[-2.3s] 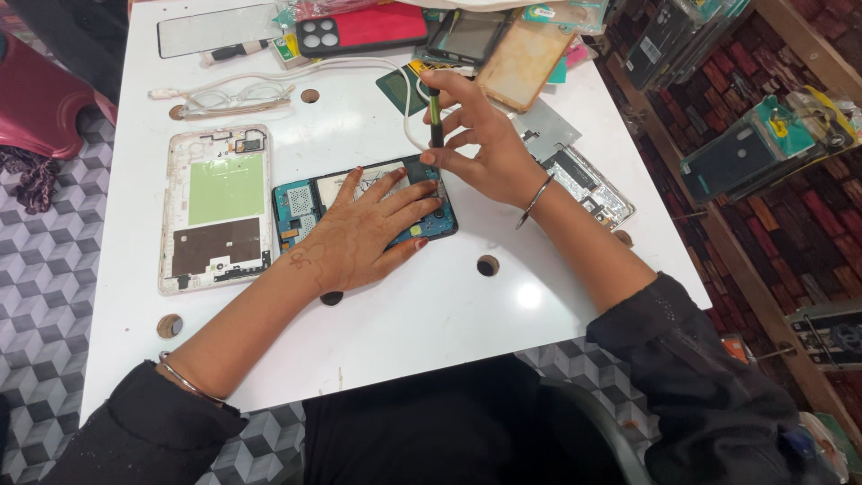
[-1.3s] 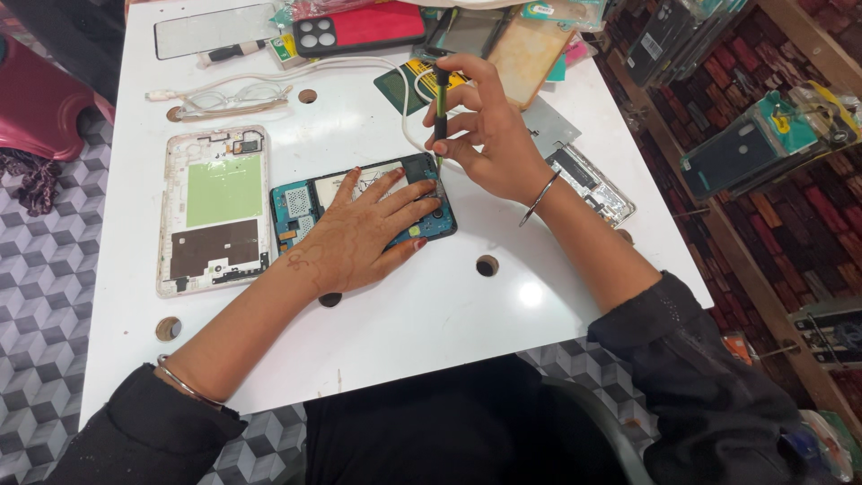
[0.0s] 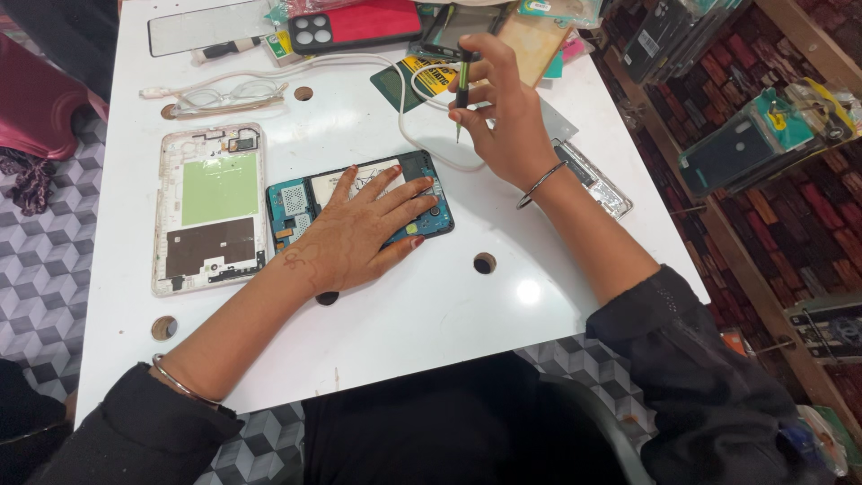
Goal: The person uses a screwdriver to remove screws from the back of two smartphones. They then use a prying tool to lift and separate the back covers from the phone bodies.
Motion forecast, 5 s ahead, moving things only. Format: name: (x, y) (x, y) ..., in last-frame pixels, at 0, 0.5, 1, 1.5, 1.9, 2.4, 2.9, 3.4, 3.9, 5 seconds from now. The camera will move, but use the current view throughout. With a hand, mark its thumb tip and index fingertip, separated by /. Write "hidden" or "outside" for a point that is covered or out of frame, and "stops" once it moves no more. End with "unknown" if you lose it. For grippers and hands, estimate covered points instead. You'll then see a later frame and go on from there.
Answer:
green and black screwdriver: (462, 86) (449, 91) (467, 81) (481, 67) (469, 74) (479, 82) (481, 79) (490, 90) (487, 120) (506, 95)
dark grey backless smartphone: hidden hidden hidden (28, 462) (28, 462) (1, 416) (53, 398) (412, 215) (419, 206) (407, 166)
left hand: (415, 243)/(433, 200) (415, 243)/(434, 198) (415, 243)/(434, 199) (414, 244)/(433, 200) (430, 260)/(441, 203) (60, 446)/outside (101, 412)/(95, 353) (382, 251)/(401, 245) (364, 206)/(382, 197) (360, 220)/(351, 160)
right hand: (452, 113)/(469, 41) (443, 120)/(462, 40) (451, 114)/(465, 108) (458, 94)/(476, 94) (453, 101)/(473, 87) (463, 91)/(466, 77) (461, 91)/(465, 78) (467, 88)/(460, 79) (442, 130)/(448, 117) (467, 98)/(472, 89)

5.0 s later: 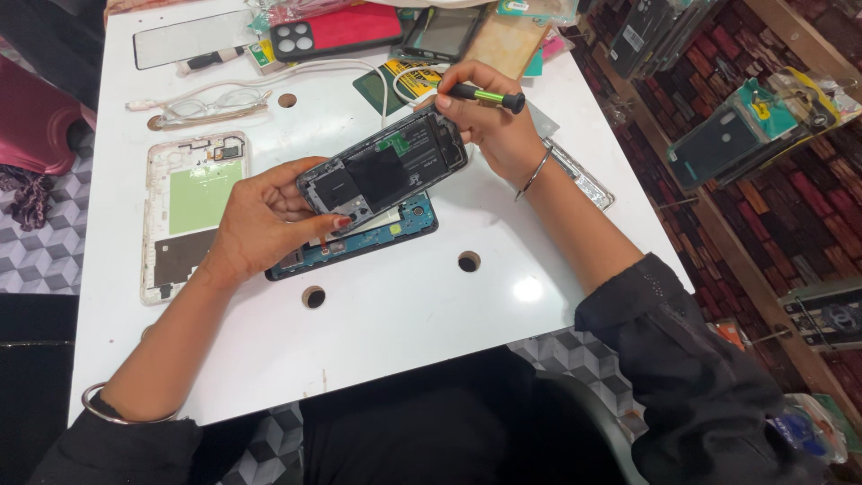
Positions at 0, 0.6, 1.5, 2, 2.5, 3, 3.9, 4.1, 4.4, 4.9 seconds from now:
green and black screwdriver: (480, 96) (482, 84) (476, 89) (451, 114) (481, 106) (505, 87) (507, 118) (532, 118) (527, 125) (499, 140)
opened phone with teal board and white battery: (353, 229) (353, 229) (353, 229) (353, 229) (337, 219) (331, 221) (329, 217) (332, 213) (336, 207) (310, 185)
dark grey backless smartphone: (382, 170) (380, 166) (379, 176) (380, 196) (411, 165) (422, 122) (469, 202) (500, 203) (501, 207) (461, 209)
left hand: (339, 225)/(329, 165) (332, 217)/(322, 161) (310, 182)/(319, 162) (315, 187)/(325, 168) (354, 273)/(324, 160) (353, 271)/(318, 162) (364, 261)/(307, 176) (368, 257)/(304, 176) (377, 243)/(300, 179) (359, 196)/(259, 146)
right hand: (441, 100)/(446, 90) (448, 88)/(443, 81) (441, 99)/(437, 91) (418, 163)/(414, 126) (436, 131)/(446, 117) (458, 91)/(473, 81) (485, 168)/(482, 146) (516, 171)/(503, 146) (516, 178)/(502, 153) (489, 181)/(474, 161)

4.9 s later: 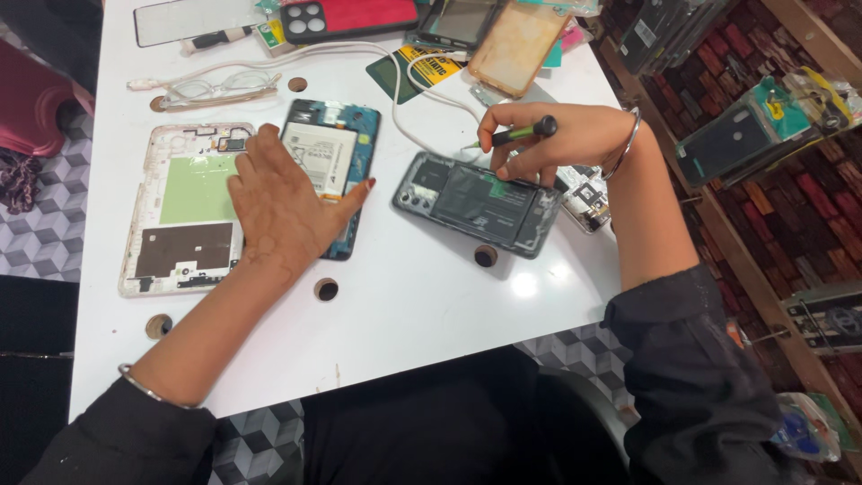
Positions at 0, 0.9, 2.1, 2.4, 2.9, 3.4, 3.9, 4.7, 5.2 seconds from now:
green and black screwdriver: (516, 133) (476, 170) (447, 122) (431, 159) (426, 169) (439, 195) (432, 196) (445, 198) (441, 203)
opened phone with teal board and white battery: (322, 175) (306, 165) stops
dark grey backless smartphone: (475, 203) (429, 205) (412, 188) stops
left hand: (368, 187)/(266, 132) (362, 243)/(339, 157) (413, 264)/(411, 198) stops
right hand: (503, 176)/(488, 154) (464, 206)/(466, 177) (445, 146)/(449, 54) (432, 181)/(415, 102) (430, 194)/(405, 119) (443, 211)/(432, 178) (444, 200)/(435, 176) (447, 219)/(456, 188) (453, 212)/(458, 193)

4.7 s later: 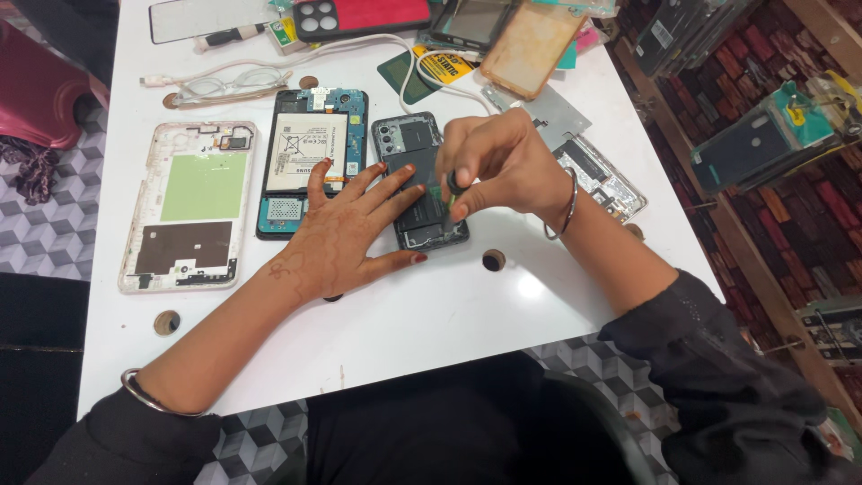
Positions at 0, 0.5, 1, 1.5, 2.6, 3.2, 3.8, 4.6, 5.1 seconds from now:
green and black screwdriver: (454, 195) (450, 200) (458, 193) (456, 194) (467, 187) (458, 191) (453, 182) (436, 170) (444, 201)
left hand: (420, 261)/(417, 190) (420, 263)/(417, 193) (421, 262)/(417, 190) (418, 265)/(413, 190) (416, 265)/(404, 206) (416, 264)/(403, 207) (416, 264)/(408, 211) (412, 258)/(419, 209) (413, 249)/(424, 218)
right hand: (456, 216)/(466, 185) (463, 209)/(468, 191) (461, 201)/(475, 180) (466, 212)/(477, 179) (475, 191)/(491, 178) (467, 199)/(478, 171) (460, 181)/(461, 161) (441, 170)/(426, 124) (434, 236)/(435, 176)

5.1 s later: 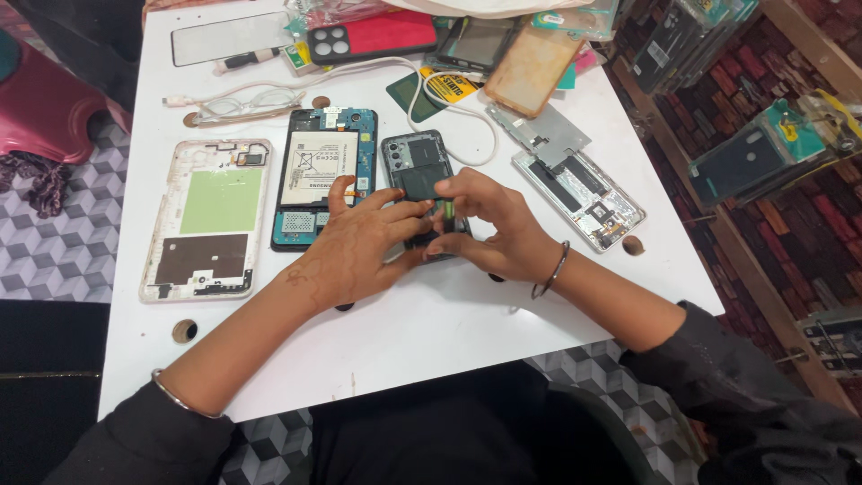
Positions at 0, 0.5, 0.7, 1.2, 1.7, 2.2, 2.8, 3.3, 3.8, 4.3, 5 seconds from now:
left hand: (419, 260)/(428, 229) (414, 248)/(430, 228) (431, 238)/(423, 241) (434, 249)/(430, 224) (440, 246)/(427, 229) (441, 245)/(427, 232) (436, 242)/(444, 236) (447, 253)/(445, 244) (426, 263)/(430, 254) (419, 261)/(429, 257) (417, 267)/(423, 261)
right hand: (439, 246)/(440, 190) (457, 241)/(465, 181) (450, 243)/(456, 189) (455, 239)/(455, 182) (461, 232)/(459, 180) (467, 227)/(465, 166) (456, 231)/(458, 172) (456, 240)/(457, 187) (452, 239)/(456, 192) (453, 234)/(452, 188) (456, 224)/(460, 189)

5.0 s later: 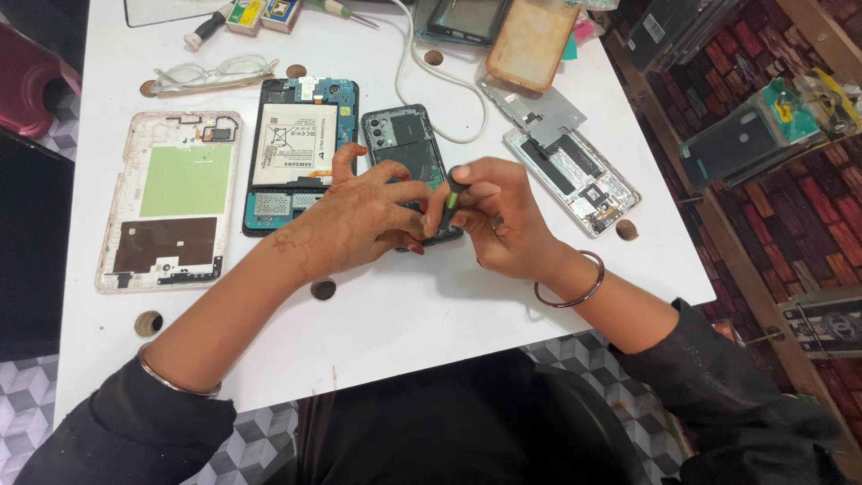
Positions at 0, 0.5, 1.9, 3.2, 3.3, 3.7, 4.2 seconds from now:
green and black screwdriver: (451, 202) (490, 177) (450, 203) (435, 208) (435, 207) (438, 209) (444, 211)
left hand: (411, 256)/(417, 249) (399, 266)/(412, 263) (397, 263)/(396, 266) (399, 264)/(394, 259) (401, 265)/(399, 251) (378, 255)/(413, 227) (363, 218)/(414, 221)
right hand: (454, 212)/(459, 175) (463, 200)/(508, 147) (435, 232)/(462, 183) (436, 226)/(440, 179) (432, 243)/(439, 189) (437, 222)/(448, 186) (425, 238)/(452, 188)

